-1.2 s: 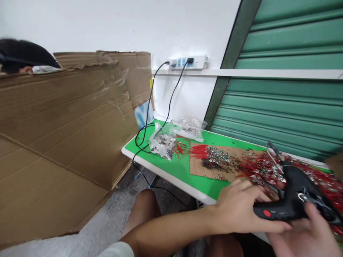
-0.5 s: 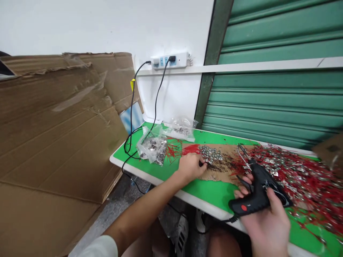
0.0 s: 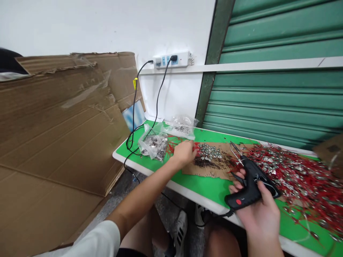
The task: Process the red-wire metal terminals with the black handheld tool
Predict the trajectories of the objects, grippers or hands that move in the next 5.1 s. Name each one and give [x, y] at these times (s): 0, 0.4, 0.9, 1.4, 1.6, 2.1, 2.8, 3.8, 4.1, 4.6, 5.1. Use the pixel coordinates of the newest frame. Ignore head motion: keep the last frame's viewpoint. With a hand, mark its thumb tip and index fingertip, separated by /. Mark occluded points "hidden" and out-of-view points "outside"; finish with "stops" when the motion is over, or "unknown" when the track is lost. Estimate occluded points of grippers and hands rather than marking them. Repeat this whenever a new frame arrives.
black soldering gun: [254, 181] [253, 180] [253, 179] [251, 179] [251, 180] [250, 180] [250, 179] [249, 179] [249, 179] [246, 176] [242, 180]
red wire with metal terminal: hidden hidden hidden hidden hidden hidden [191, 149] [188, 158] stops
left hand: [197, 151]/[195, 150] [213, 161]/[213, 159] [211, 158]/[212, 157] [210, 154]/[209, 154] [202, 160]/[203, 161] [200, 160]/[198, 157] [191, 150]/[192, 151] [187, 160]/[188, 159] [186, 160]/[189, 159] [187, 162]/[188, 162] [187, 161]/[187, 161]
right hand: [259, 179]/[244, 172] [258, 179]/[245, 172] [257, 179]/[245, 173] [254, 179]/[243, 172] [254, 180]/[242, 171] [253, 178]/[241, 170] [252, 178]/[240, 169] [250, 177]/[240, 170] [251, 177]/[241, 170] [249, 176]/[237, 169] [236, 175]/[230, 172]

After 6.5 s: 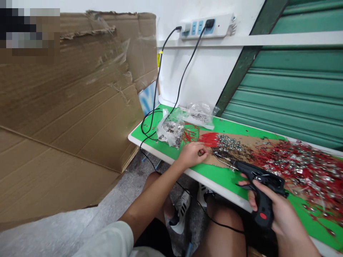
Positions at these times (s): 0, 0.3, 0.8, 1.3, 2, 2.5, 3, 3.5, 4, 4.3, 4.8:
black soldering gun: [262, 182] [261, 182] [262, 182] [262, 182] [262, 183] [263, 183] [264, 182] [263, 182] [263, 182] [264, 183] [270, 186]
right hand: [249, 180]/[242, 178] [249, 180]/[242, 178] [249, 179]/[242, 177] [250, 179]/[242, 178] [250, 180]/[244, 176] [250, 179]/[243, 177] [250, 178]/[241, 181] [250, 179]/[242, 177] [250, 177]/[242, 178] [251, 179]/[242, 178] [263, 181]/[252, 177]

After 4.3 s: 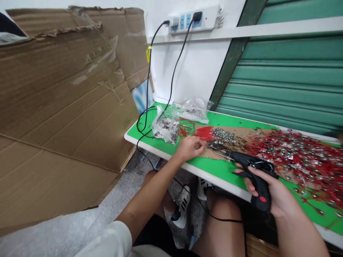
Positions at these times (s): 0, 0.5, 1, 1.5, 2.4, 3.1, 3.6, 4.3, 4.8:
black soldering gun: [256, 170] [262, 172] [270, 170] [280, 173] [288, 168] [285, 171] [284, 171] stops
red wire with metal terminal: [205, 146] [205, 146] [205, 145] [206, 146] [233, 144] hidden hidden hidden hidden
left hand: [203, 147]/[201, 147] [203, 147]/[201, 147] [203, 147]/[201, 147] [203, 147]/[202, 147] [232, 148]/[235, 144] [225, 144]/[223, 144] [226, 141]/[221, 140] [212, 145]/[213, 144] [206, 140]/[208, 136]
right hand: [244, 167]/[236, 168] [256, 169]/[246, 165] [268, 169]/[257, 165] [282, 170]/[264, 164] [294, 173]/[274, 164] [295, 175]/[276, 165] [293, 175]/[273, 163] [290, 173]/[273, 166] [289, 173]/[273, 164]

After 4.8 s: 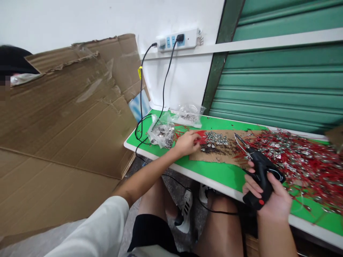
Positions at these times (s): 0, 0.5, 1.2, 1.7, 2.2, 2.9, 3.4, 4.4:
black soldering gun: [263, 169] [263, 169] [261, 169] [259, 169] [252, 167] [240, 167] stops
red wire with metal terminal: [199, 139] [200, 138] [198, 147] [199, 148] [197, 147] [196, 149] stops
left hand: [198, 143]/[201, 140] [198, 138]/[198, 140] [197, 149]/[198, 148] [199, 150]/[199, 149] [196, 149]/[195, 146] [194, 152]/[193, 152] [194, 152]/[194, 152] [197, 151]/[197, 151]
right hand: [268, 172]/[256, 164] [267, 172]/[253, 164] [265, 172]/[252, 164] [263, 171]/[251, 164] [249, 168]/[238, 163] [233, 166]/[227, 173] [232, 166]/[226, 173] [231, 167]/[230, 176]

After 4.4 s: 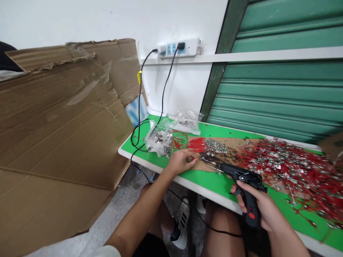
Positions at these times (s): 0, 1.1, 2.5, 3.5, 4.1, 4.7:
black soldering gun: [245, 181] [245, 181] [248, 181] [264, 187] [276, 187] [280, 185]
left hand: [196, 160]/[196, 160] [195, 159]/[195, 159] [195, 160]/[195, 159] [195, 160]/[194, 159] [204, 162]/[203, 161] [210, 153]/[211, 149]
right hand: [233, 179]/[232, 189] [233, 178]/[232, 188] [239, 179]/[230, 180] [264, 187]/[252, 179] [282, 192]/[264, 179] [285, 190]/[267, 179]

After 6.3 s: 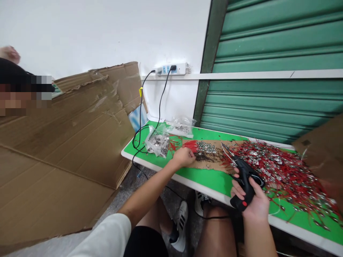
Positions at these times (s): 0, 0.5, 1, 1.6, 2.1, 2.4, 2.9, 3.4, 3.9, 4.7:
black soldering gun: [245, 174] [244, 174] [243, 174] [242, 174] [236, 173] [229, 173] [221, 172] stops
red wire with metal terminal: hidden hidden [189, 147] [189, 147] [187, 158] stops
left hand: [194, 158]/[193, 159] [188, 148]/[188, 147] [189, 146]/[187, 147] [189, 146]/[188, 146] [186, 160]/[185, 161] stops
right hand: [248, 177]/[238, 170] [247, 177]/[237, 170] [245, 177]/[238, 171] [244, 176]/[237, 171] [236, 174]/[229, 170] [225, 173]/[221, 172] [213, 173]/[210, 176] [213, 172]/[211, 179] stops

